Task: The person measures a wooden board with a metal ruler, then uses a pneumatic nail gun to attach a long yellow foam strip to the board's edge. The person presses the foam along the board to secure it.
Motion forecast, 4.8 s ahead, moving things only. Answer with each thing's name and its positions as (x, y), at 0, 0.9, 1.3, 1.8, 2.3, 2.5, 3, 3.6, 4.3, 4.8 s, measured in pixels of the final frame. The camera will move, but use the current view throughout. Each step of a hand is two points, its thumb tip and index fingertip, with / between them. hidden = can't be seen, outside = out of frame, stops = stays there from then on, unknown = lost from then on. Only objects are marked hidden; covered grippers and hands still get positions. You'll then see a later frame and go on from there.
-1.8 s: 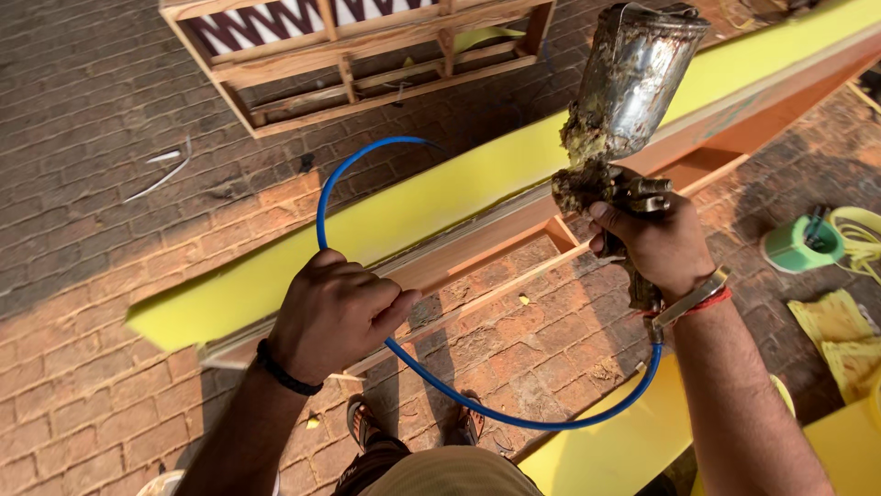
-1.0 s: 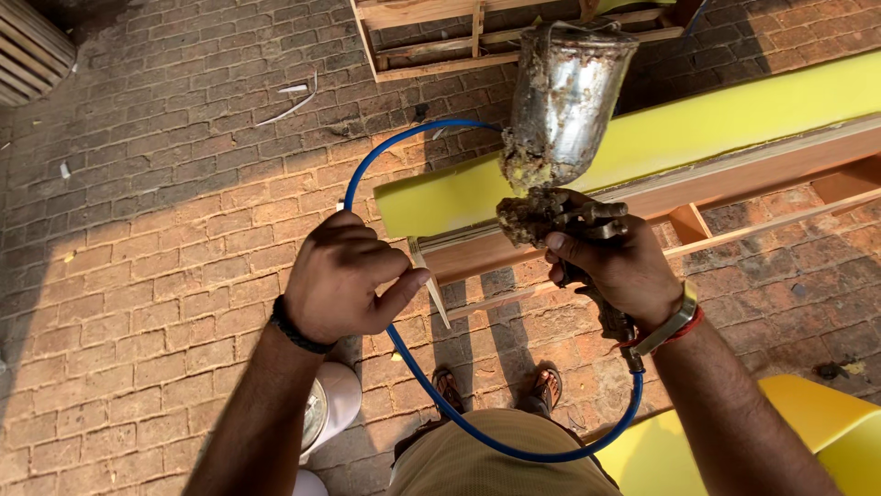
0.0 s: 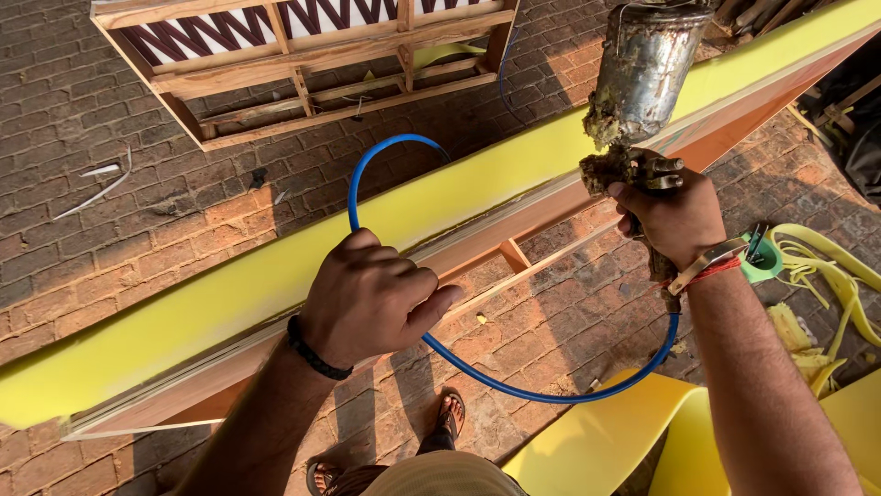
metal glue spray gun: (633, 124) (512, 245) (351, 314) (325, 309) (506, 265) (591, 239) (695, 210) (742, 188) (781, 151) (800, 124)
blue air hose: (443, 353) (235, 487) outside outside (254, 473) (341, 429) (453, 377) (537, 301) (628, 250) (693, 244)
left hand: (457, 297)/(408, 311) (251, 398)/(214, 417) (75, 480)/outside outside (276, 396)/(233, 416) (361, 363)/(323, 376) (469, 315)/(435, 327) (557, 247)/(525, 256) (645, 203)/(616, 213) (699, 194)/(668, 210)
right hand: (615, 187)/(622, 163) (491, 330)/(505, 297) (343, 404)/(358, 345) (325, 403)/(336, 346) (481, 352)/(510, 299) (561, 319)/(582, 277) (656, 282)/(682, 241) (700, 252)/(727, 220) (753, 212)/(762, 187) (795, 180)/(791, 151)

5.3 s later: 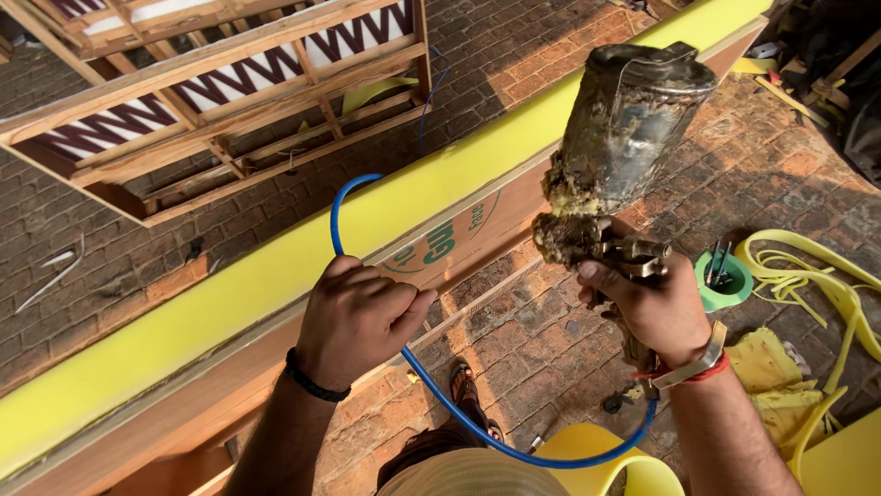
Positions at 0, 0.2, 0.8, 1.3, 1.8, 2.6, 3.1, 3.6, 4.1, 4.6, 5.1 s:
metal glue spray gun: (602, 190) (645, 167) (676, 144) (752, 78) (795, 47) outside outside outside outside outside outside
blue air hose: (418, 368) (445, 330) (501, 263) (610, 213) (672, 198) (703, 172) (729, 159) (734, 164) (739, 163) (707, 191) (692, 195)
left hand: (433, 297)/(399, 320) (461, 262)/(428, 284) (520, 204)/(489, 221) (611, 159)/(583, 181) (669, 138)/(638, 165) (699, 117)/(670, 144) (721, 106)/(690, 135) (738, 117)/(689, 135) (742, 116)/(699, 135) (708, 129)/(674, 149) (688, 136)/(657, 160)
right hand: (586, 264)/(605, 219) (614, 244)/(628, 211) (654, 210)/(667, 193) (738, 142)/(746, 115) (784, 110)/(780, 88) (838, 73)/(850, 41) outside outside outside (855, 90)/(858, 66) (852, 88)/(867, 59)

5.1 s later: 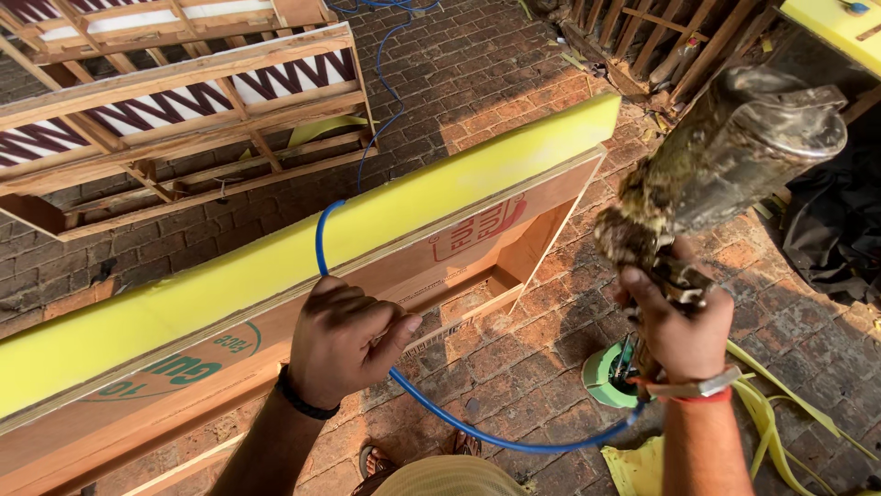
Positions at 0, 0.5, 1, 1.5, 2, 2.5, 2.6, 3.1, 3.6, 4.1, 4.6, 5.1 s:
metal glue spray gun: (672, 204) (639, 203) (583, 222) (566, 285) (562, 305) (511, 301) (528, 294) (480, 321) (396, 366) (382, 416) (372, 386) (324, 364)
blue air hose: (409, 389) (397, 396) (340, 420) (243, 478) outside outside outside outside outside outside outside outside
left hand: (416, 318)/(392, 334) (401, 312)/(382, 331) (341, 329)/(316, 359) (265, 386)/(239, 412) (233, 402)/(209, 431) (206, 424)/(177, 463) (206, 430)/(176, 470) (170, 422)/(143, 450) (48, 446)/(31, 471) (21, 474)/outside (25, 471)/outside outside
right hand: (629, 273)/(657, 238) (604, 280)/(622, 256) (550, 302)/(564, 272) (518, 356)/(575, 314) (510, 376)/(554, 337) (475, 383)/(507, 339) (474, 375)/(500, 341) (431, 392)/(479, 351) (346, 446)/(388, 404) (329, 488)/(379, 444) (321, 470)/(368, 416) (289, 454)/(329, 410)

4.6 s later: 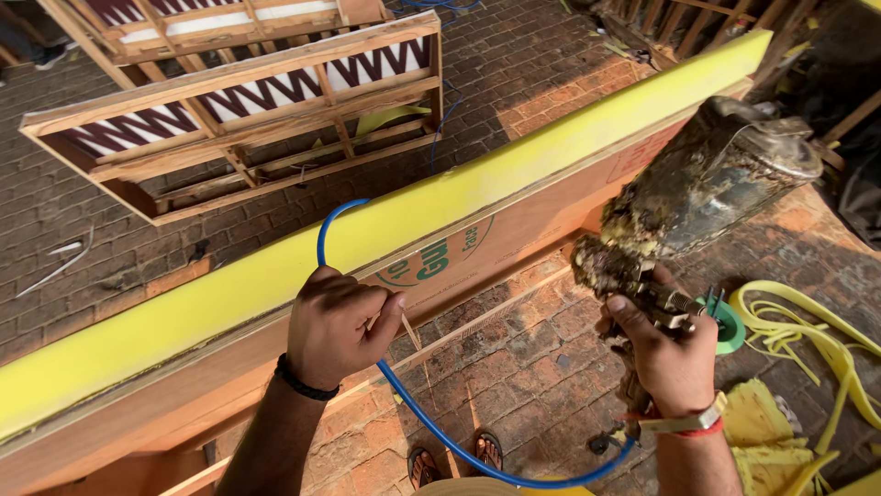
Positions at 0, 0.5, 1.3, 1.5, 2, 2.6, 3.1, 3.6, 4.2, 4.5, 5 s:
metal glue spray gun: (654, 231) (607, 220) (588, 310) (588, 315) (516, 289) (414, 354) (395, 403) (469, 359) (351, 331) (304, 367) (239, 442)
blue air hose: (395, 382) (361, 408) (242, 484) (235, 482) (219, 494) outside outside outside outside outside outside
left hand: (400, 297)/(378, 325) (361, 320)/(340, 350) (259, 395)/(229, 423) (263, 396)/(237, 418) (231, 400)/(203, 432) (132, 445)/(100, 474) (95, 466)/(63, 492) (134, 460)/(96, 493) (49, 480)/outside outside outside
right hand: (614, 300)/(633, 267) (581, 293)/(595, 267) (531, 371)/(564, 338) (532, 386)/(571, 349) (471, 364)/(500, 327) (377, 439)/(417, 390) (350, 483)/(395, 429) (426, 428)/(470, 381) (329, 425)/(352, 382) (275, 455)/(311, 405) outside/(262, 480)

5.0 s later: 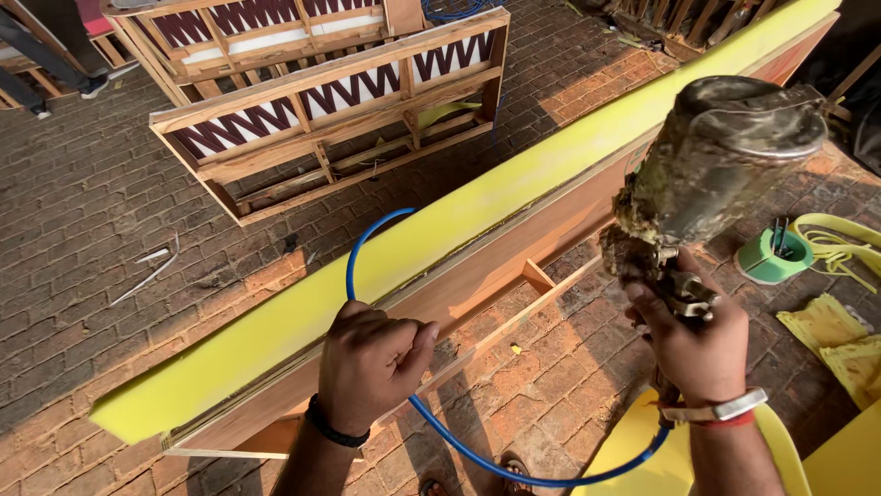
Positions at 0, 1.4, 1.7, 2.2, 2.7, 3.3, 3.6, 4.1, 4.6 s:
metal glue spray gun: (668, 218) (594, 251) (576, 288) (575, 302) (554, 279) (455, 327) (393, 382) (330, 438) (343, 421)
blue air hose: (427, 415) (372, 481) outside outside outside outside outside outside outside
left hand: (435, 327)/(405, 362) (378, 383)/(349, 418) (317, 424)/(284, 459) (314, 438)/(281, 475) (317, 443)/(299, 469) outside outside outside outside
right hand: (642, 294)/(670, 256) (582, 329)/(601, 285) (554, 367)/(590, 319) (550, 386)/(580, 336) (533, 366)/(545, 323) (440, 419)/(465, 369) (372, 477)/(412, 416) outside/(356, 463) outside/(369, 446)

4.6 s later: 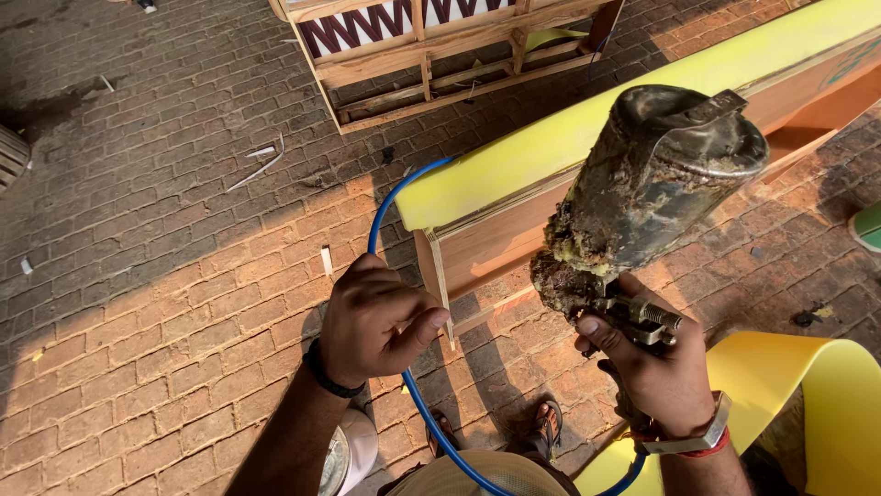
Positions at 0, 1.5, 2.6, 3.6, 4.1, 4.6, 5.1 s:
metal glue spray gun: (606, 245) (806, 180) outside outside outside outside outside
blue air hose: (416, 393) (511, 338) outside outside outside outside outside
left hand: (444, 315)/(432, 326) (523, 263)/(507, 283) outside outside outside outside outside
right hand: (593, 323)/(618, 273) (752, 249)/(796, 216) outside outside outside outside outside

